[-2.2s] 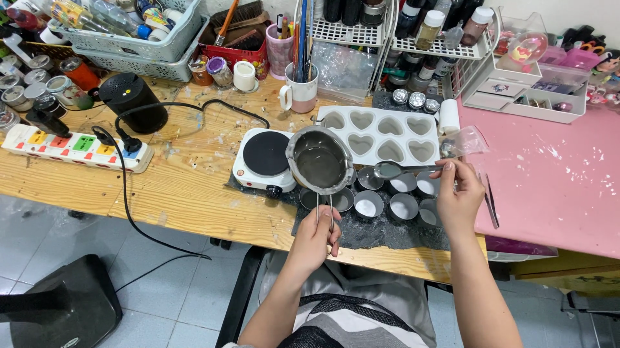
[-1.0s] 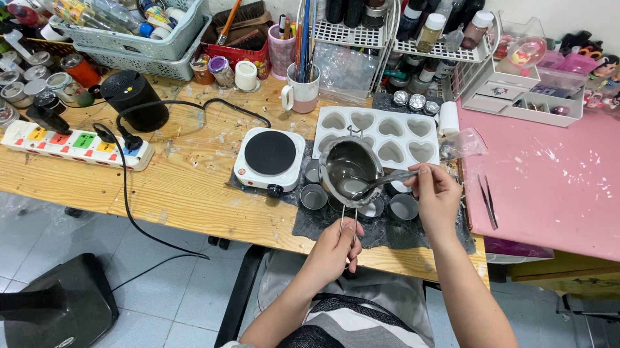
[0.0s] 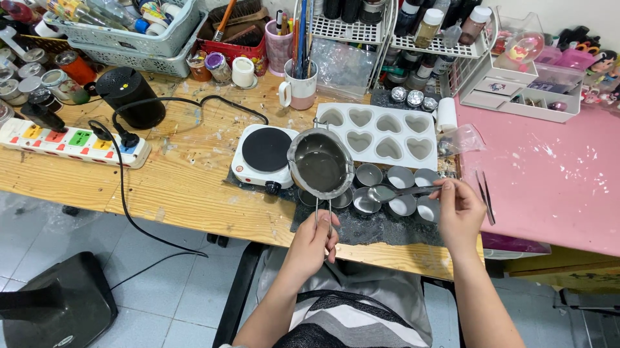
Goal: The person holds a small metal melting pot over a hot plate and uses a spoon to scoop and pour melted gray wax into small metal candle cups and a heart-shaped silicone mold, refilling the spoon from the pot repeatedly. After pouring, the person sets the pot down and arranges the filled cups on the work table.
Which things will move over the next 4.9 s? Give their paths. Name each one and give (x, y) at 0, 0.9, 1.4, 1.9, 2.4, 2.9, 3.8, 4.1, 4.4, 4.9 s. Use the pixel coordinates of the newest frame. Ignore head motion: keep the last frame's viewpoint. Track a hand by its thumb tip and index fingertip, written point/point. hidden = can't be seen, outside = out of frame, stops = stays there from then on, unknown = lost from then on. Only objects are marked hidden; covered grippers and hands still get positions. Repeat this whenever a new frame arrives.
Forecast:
small metal melting pot: (321, 164) (362, 163) (387, 160) (380, 152) (357, 146) (358, 147) (388, 161) (386, 163) (382, 164) (374, 162)
metal spoon: (402, 191) (419, 167) (409, 174) (425, 167) (441, 168) (435, 168) (409, 177) (417, 178) (440, 184) (450, 193)
left hand: (326, 214)/(337, 226) (362, 214)/(369, 227) (384, 209)/(389, 223) (379, 200)/(385, 215) (361, 194)/(369, 206) (362, 196)/(370, 208) (385, 214)/(392, 226) (385, 216)/(391, 228) (382, 217)/(387, 228) (376, 215)/(382, 227)
right hand: (446, 183)/(436, 183) (467, 177)/(456, 171) (453, 164)/(442, 163) (480, 158)/(468, 158) (488, 163)/(477, 163) (454, 174)/(449, 172) (454, 163)/(441, 165) (471, 164)/(458, 165) (498, 172)/(484, 172) (502, 188)/(490, 188)

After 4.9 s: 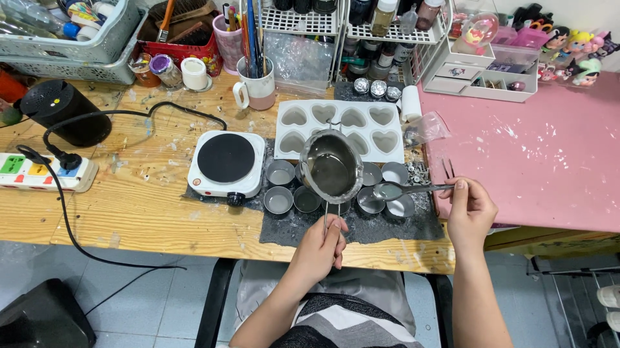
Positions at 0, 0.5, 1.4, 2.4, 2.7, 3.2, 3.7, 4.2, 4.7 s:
small metal melting pot: (331, 166) (333, 167) (364, 163) (352, 155) (349, 155) (357, 160) (371, 168) (374, 170) (350, 162)
metal spoon: (411, 189) (409, 192) (390, 177) (435, 169) (435, 168) (416, 165) (396, 182) (422, 186) (440, 198)
left hand: (338, 222)/(346, 233) (340, 222)/(346, 233) (369, 219)/(374, 229) (361, 207)/(365, 217) (359, 208)/(364, 218) (365, 214)/(369, 225) (375, 228)/(379, 238) (374, 229)/(378, 239) (357, 218)/(360, 229)
right hand: (460, 182)/(448, 182) (454, 192)/(445, 192) (436, 162)/(423, 163) (485, 161)/(472, 163) (483, 163)/(472, 163) (470, 167)/(460, 165) (444, 171)/(431, 171) (480, 176)/(465, 177) (495, 193)/(483, 193)

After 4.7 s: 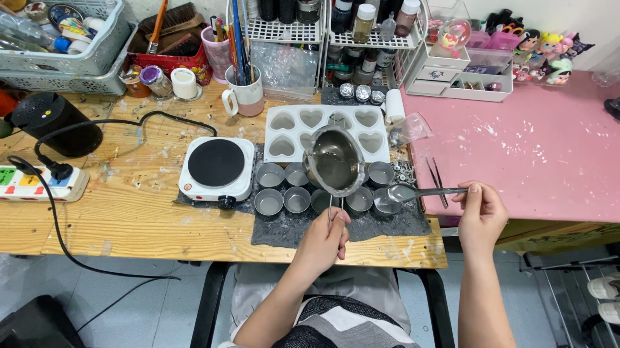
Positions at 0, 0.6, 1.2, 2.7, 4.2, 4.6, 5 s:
small metal melting pot: (334, 160) (326, 161) (294, 160) (196, 157) (219, 172) (192, 175) (198, 175)
metal spoon: (423, 192) (420, 194) (344, 162) (288, 149) (275, 169) (288, 177) (288, 176)
left hand: (343, 214)/(347, 225) (336, 214)/(342, 224) (306, 215)/(315, 224) (225, 202)/(238, 208) (242, 224)/(255, 232) (222, 226)/(236, 230) (224, 225)/(239, 231)
right hand: (474, 185)/(462, 186) (466, 196)/(458, 195) (392, 168)/(381, 165) (321, 131)/(314, 135) (316, 142)/(306, 147) (323, 155)/(316, 158) (326, 153)/(318, 157)

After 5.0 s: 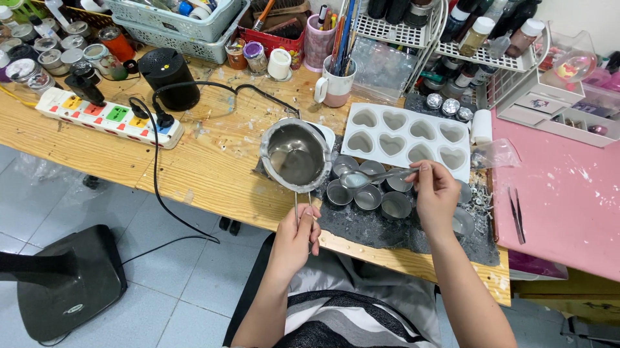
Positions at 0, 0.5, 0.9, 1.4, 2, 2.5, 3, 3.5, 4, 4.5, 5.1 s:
small metal melting pot: (295, 156) (303, 156) (319, 153) (361, 161) (341, 154) (325, 152) (329, 159) (351, 165) (359, 167) (329, 159) (329, 160)
metal spoon: (376, 177) (375, 161) (401, 150) (388, 174) (410, 164) (410, 168) (403, 184) (398, 168) (390, 180) (411, 167) (407, 182)
left hand: (309, 209)/(319, 218) (316, 209)/(325, 218) (331, 209)/(339, 219) (367, 217)/(370, 227) (351, 209)/(356, 219) (337, 206)/(344, 216) (338, 213)/(344, 224) (354, 222)/(360, 232) (361, 224)/(365, 236) (339, 214)/(345, 225) (337, 215)/(344, 225)
right hand: (424, 164)/(412, 165) (402, 166)/(394, 163) (455, 160)/(443, 156) (430, 164)/(418, 164) (465, 153)/(450, 155) (456, 160)/(444, 162) (445, 186)/(435, 184) (440, 179)/(430, 175) (439, 166)/(425, 168) (462, 160)/(450, 160) (459, 174)/(447, 175)

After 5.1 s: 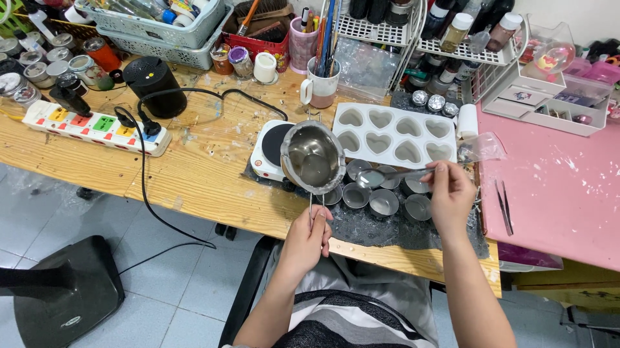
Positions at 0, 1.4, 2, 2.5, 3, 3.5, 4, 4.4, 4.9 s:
small metal melting pot: (313, 158) (362, 171) (339, 161) (363, 164) (375, 165) (353, 161) (341, 155) (360, 154) (404, 134)
metal spoon: (391, 176) (403, 185) (420, 196) (415, 167) (393, 181) (418, 169) (424, 170) (430, 160) (440, 136)
left hand: (323, 211)/(331, 221) (361, 225)/(366, 237) (343, 214)/(349, 226) (363, 220)/(368, 230) (373, 222)/(377, 233) (359, 214)/(362, 225) (348, 210)/(353, 218) (363, 206)/(367, 217) (396, 186)/(395, 198)
right hand: (440, 164)/(429, 166) (461, 177)/(446, 178) (466, 197)/(455, 195) (468, 177)/(454, 174) (442, 170)/(428, 172) (474, 162)/(460, 164) (471, 166)/(458, 167) (492, 156)/(477, 156) (484, 146)/(473, 140)

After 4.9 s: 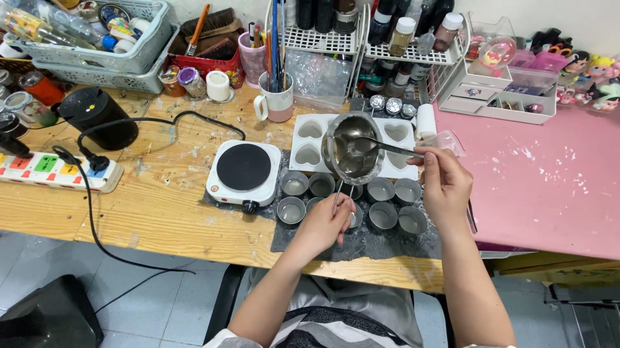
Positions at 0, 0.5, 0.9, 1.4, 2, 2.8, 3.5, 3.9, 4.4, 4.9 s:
small metal melting pot: (353, 148) (358, 128) (367, 126) (366, 126) (389, 125) (398, 124) (396, 104) (399, 104) (374, 94) (366, 100)
metal spoon: (385, 148) (398, 132) (405, 132) (404, 136) (423, 131) (434, 129) (435, 122) (437, 123) (414, 117) (397, 117)
left hand: (350, 202)/(352, 213) (349, 175)/(343, 179) (352, 171)/(345, 173) (352, 169)/(344, 172) (373, 170)/(366, 172) (382, 162)/(375, 169) (381, 143)/(373, 147) (382, 143)/(373, 146) (362, 136)/(357, 139) (352, 140)/(344, 143)
right hand: (427, 155)/(417, 149) (440, 139)/(430, 135) (447, 142)/(437, 138) (447, 143)/(437, 140) (469, 140)/(458, 136) (475, 139)/(464, 134) (470, 138)/(461, 131) (469, 139)/(460, 132) (443, 136)/(435, 127) (421, 136)/(415, 125)

